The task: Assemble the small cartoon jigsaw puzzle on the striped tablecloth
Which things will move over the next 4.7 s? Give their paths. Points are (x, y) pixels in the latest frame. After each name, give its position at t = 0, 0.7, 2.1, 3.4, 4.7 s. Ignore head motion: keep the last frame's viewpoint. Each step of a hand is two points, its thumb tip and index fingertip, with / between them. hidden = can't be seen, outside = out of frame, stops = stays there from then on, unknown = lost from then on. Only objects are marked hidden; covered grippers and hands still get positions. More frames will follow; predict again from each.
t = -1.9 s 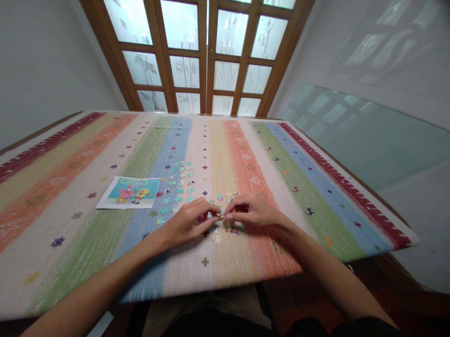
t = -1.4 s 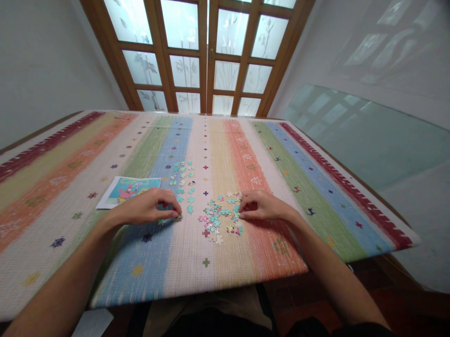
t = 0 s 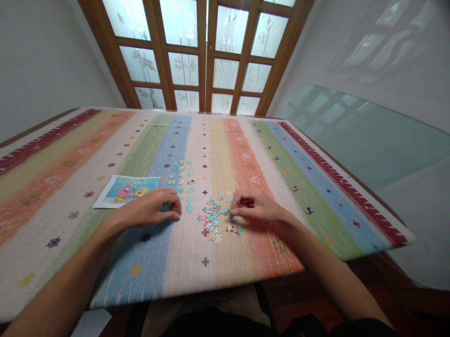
pale turquoise jigsaw piece: (230, 214) (217, 220) (187, 221) hidden (186, 218)
cream patterned jigsaw piece: hidden hidden (235, 224) (214, 213) (199, 159)
left hand: (181, 215)/(177, 216) (213, 222)/(216, 220) (186, 216)/(184, 217) (209, 214)/(211, 215) (198, 161)/(197, 163)
right hand: (232, 214)/(235, 214) (220, 226)/(224, 224) (240, 226)/(235, 226) (219, 219)/(217, 222) (221, 224)/(217, 226)

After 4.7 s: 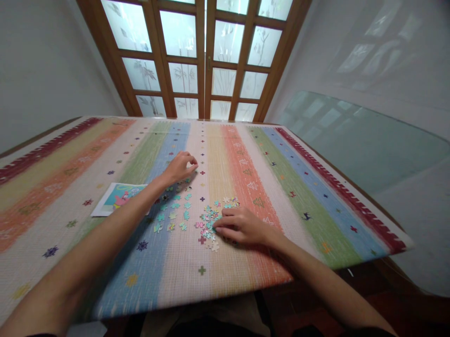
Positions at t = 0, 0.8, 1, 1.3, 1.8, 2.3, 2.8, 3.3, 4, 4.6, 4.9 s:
left hand: (196, 168)/(195, 170) (211, 236)/(211, 238) (212, 235)/(209, 238) (193, 228)/(193, 224) (211, 236)/(212, 234) (208, 232)/(211, 235) (203, 235)/(209, 237) (209, 242)/(208, 244) (210, 235)/(211, 227) (209, 235)/(210, 231) (210, 236)/(210, 233)
right hand: (218, 231)/(215, 234) (225, 238)/(219, 243) (222, 240)/(222, 242) (222, 238)/(225, 237) (223, 232)/(223, 237) (223, 235)/(225, 240) (224, 231)/(221, 234) (227, 222)/(221, 226) (229, 215)/(224, 217) (226, 220)/(218, 221) (230, 218)/(226, 222)

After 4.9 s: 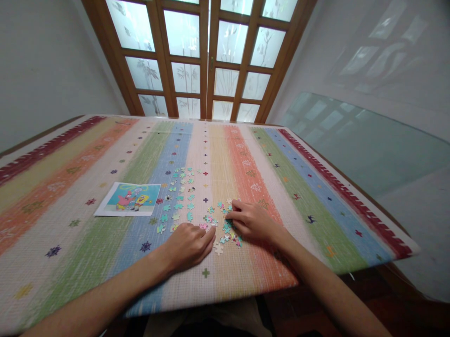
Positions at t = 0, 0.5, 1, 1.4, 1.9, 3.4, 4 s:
left hand: (213, 238)/(213, 234) (213, 238)/(213, 235) (214, 239)/(213, 236) (213, 238)/(212, 235) (213, 238)/(211, 236) (215, 256)/(218, 253) (212, 271)/(219, 265)
right hand: (233, 219)/(229, 223) (235, 219)/(230, 222) (236, 220)/(235, 223) (238, 224)/(236, 229) (241, 221)/(237, 225) (240, 229)/(225, 232) (247, 219)/(238, 222)

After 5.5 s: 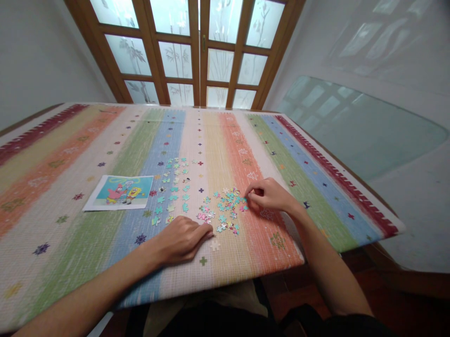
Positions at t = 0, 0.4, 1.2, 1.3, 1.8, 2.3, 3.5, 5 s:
pile of loose jigsaw pieces: (223, 211) (223, 211) (223, 211) (223, 211) (223, 211) (223, 211) (223, 211) (250, 185)
yellow jigsaw piece with white back: (214, 245) (214, 245) (217, 243) (217, 242) (218, 236) (216, 236) (216, 236) hidden
light multicolored jigsaw piece: hidden hidden hidden (235, 191) (235, 190) (232, 195) (193, 167) (193, 168)
left hand: (210, 235)/(208, 237) (209, 235)/(209, 237) (214, 246)/(208, 252) (215, 247)/(207, 253) (212, 240)/(214, 242) (220, 204)/(218, 195) (192, 166)/(190, 170) (182, 191)/(183, 197)
right hand: (252, 197)/(247, 200) (248, 200)/(246, 202) (248, 201)/(246, 202) (248, 201)/(246, 201) (236, 191)/(234, 191) (233, 198)/(234, 199) (237, 188)/(231, 189) (230, 190)/(225, 178)

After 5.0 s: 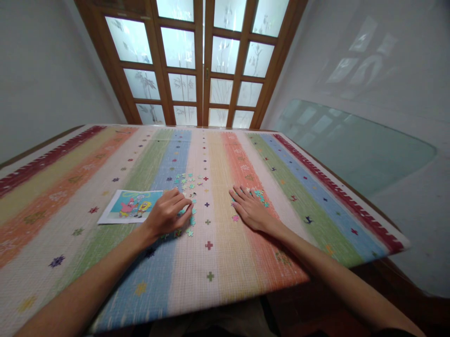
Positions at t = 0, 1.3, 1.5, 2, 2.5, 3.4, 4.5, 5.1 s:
pile of loose jigsaw pieces: (253, 199) (263, 194) (263, 195) (264, 192) (266, 191) hidden hidden (271, 187)
left hand: (191, 204)/(191, 210) (231, 284)/(243, 264) (231, 284)/(244, 264) (232, 284)/(244, 263) (232, 283)/(244, 264) (232, 283)/(244, 264) (232, 284)/(244, 264) (232, 285)/(241, 265)
right hand: (234, 204)/(229, 193) (255, 195)/(247, 186) (254, 199)/(249, 185) (257, 191)/(253, 181) (255, 194)/(246, 186) (262, 190)/(254, 182) (264, 188)/(256, 182) (263, 187)/(258, 173)

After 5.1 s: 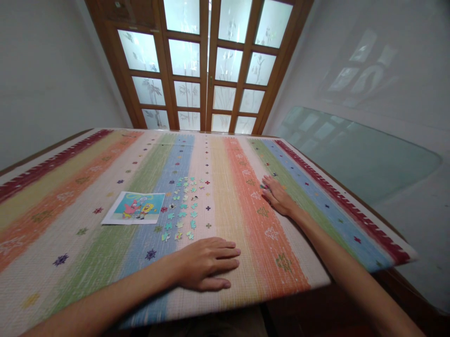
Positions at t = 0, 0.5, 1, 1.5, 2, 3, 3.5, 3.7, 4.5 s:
left hand: (232, 290)/(241, 271) (233, 291)/(242, 270) (232, 291)/(242, 268) (232, 289)/(240, 269) (211, 236)/(227, 229) (168, 193)/(173, 191) (173, 200)/(180, 197) (172, 200)/(179, 197) (170, 199)/(178, 193)
right hand: (264, 192)/(259, 178) (257, 197)/(252, 185) (256, 197)/(252, 184) (256, 196)/(252, 184) (263, 191)/(256, 179) (240, 197)/(235, 197) (239, 201)/(235, 204) (239, 202)/(235, 201) (241, 204)/(249, 217)

